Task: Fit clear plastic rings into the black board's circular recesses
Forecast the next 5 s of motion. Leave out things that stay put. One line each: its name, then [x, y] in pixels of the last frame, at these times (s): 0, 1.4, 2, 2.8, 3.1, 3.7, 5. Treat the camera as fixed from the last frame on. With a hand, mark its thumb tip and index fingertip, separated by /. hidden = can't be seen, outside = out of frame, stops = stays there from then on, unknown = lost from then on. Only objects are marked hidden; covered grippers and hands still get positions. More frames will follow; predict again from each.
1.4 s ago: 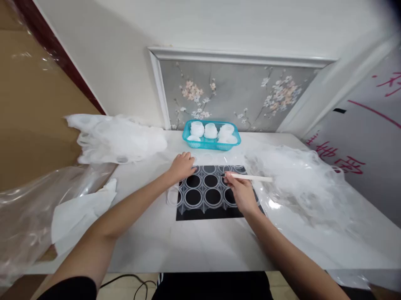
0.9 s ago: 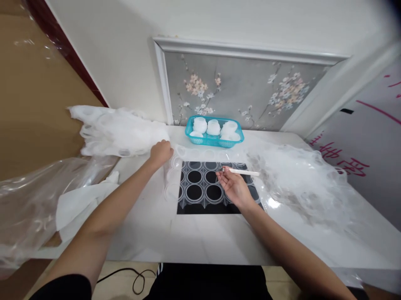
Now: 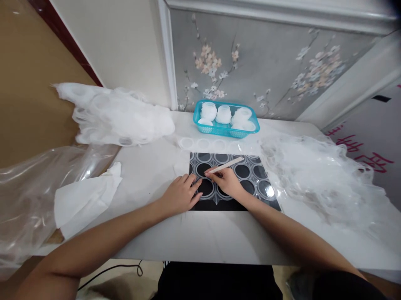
white stick tool: [226, 165] [251, 178] [251, 175] [265, 174] [256, 179] [250, 166] [266, 165]
left hand: [201, 194]/[202, 181] [216, 177]/[210, 174] [199, 162]/[198, 164] [208, 167]/[202, 169] [224, 179]/[220, 180] [226, 201]/[216, 193] [238, 202]/[227, 183]
right hand: [207, 173]/[205, 175] [231, 180]/[225, 180] [233, 178]/[228, 179] [244, 183]/[237, 183] [250, 189]/[239, 194] [229, 170]/[227, 172] [249, 167]/[245, 170]

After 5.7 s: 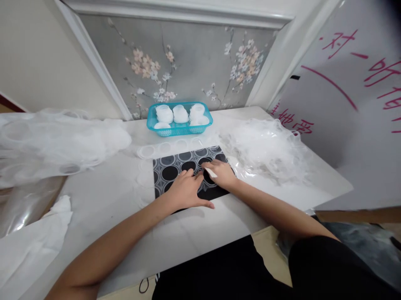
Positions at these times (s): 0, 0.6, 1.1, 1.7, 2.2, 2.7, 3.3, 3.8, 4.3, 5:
white stick tool: [211, 172] [239, 154] [240, 155] [265, 137] [239, 171] [241, 183] [235, 175] [233, 177] [235, 180] [218, 176]
left hand: [215, 208]/[204, 176] [229, 187]/[220, 169] [227, 189]/[219, 169] [225, 188]/[222, 168] [231, 205]/[230, 183] [232, 212]/[229, 184] [220, 214]/[215, 190] [216, 215]/[212, 189] [217, 222]/[212, 191] [202, 221]/[197, 200]
right hand: [209, 164]/[205, 163] [223, 159]/[222, 164] [223, 160]/[221, 162] [245, 139]/[241, 146] [232, 173]/[230, 181] [229, 179]/[224, 176] [219, 179]/[216, 181] [215, 183]/[213, 184] [215, 186]/[212, 185] [201, 183]/[199, 185]

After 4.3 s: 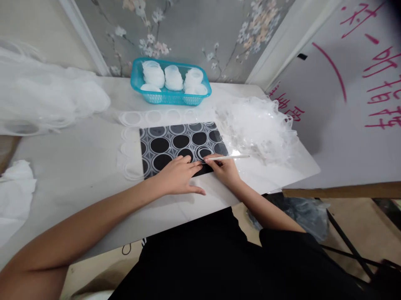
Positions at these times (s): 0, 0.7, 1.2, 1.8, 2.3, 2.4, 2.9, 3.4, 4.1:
white stick tool: [227, 157] [212, 151] [207, 154] [236, 112] [186, 152] [186, 153] [184, 174] [158, 142] [158, 149]
left hand: [206, 195]/[203, 167] [192, 194]/[187, 175] [189, 194]/[186, 174] [191, 207]/[188, 173] [175, 206]/[169, 180] [175, 206]/[169, 180] [176, 202]/[170, 180] [172, 213]/[162, 182] [172, 207]/[156, 179]
right hand: [207, 161]/[203, 161] [193, 157]/[190, 160] [189, 163]/[187, 165] [212, 113]/[203, 118] [167, 168]/[165, 169] [167, 168]/[165, 169] [171, 164]/[163, 163] [143, 161]/[142, 162] [145, 170]/[143, 172]

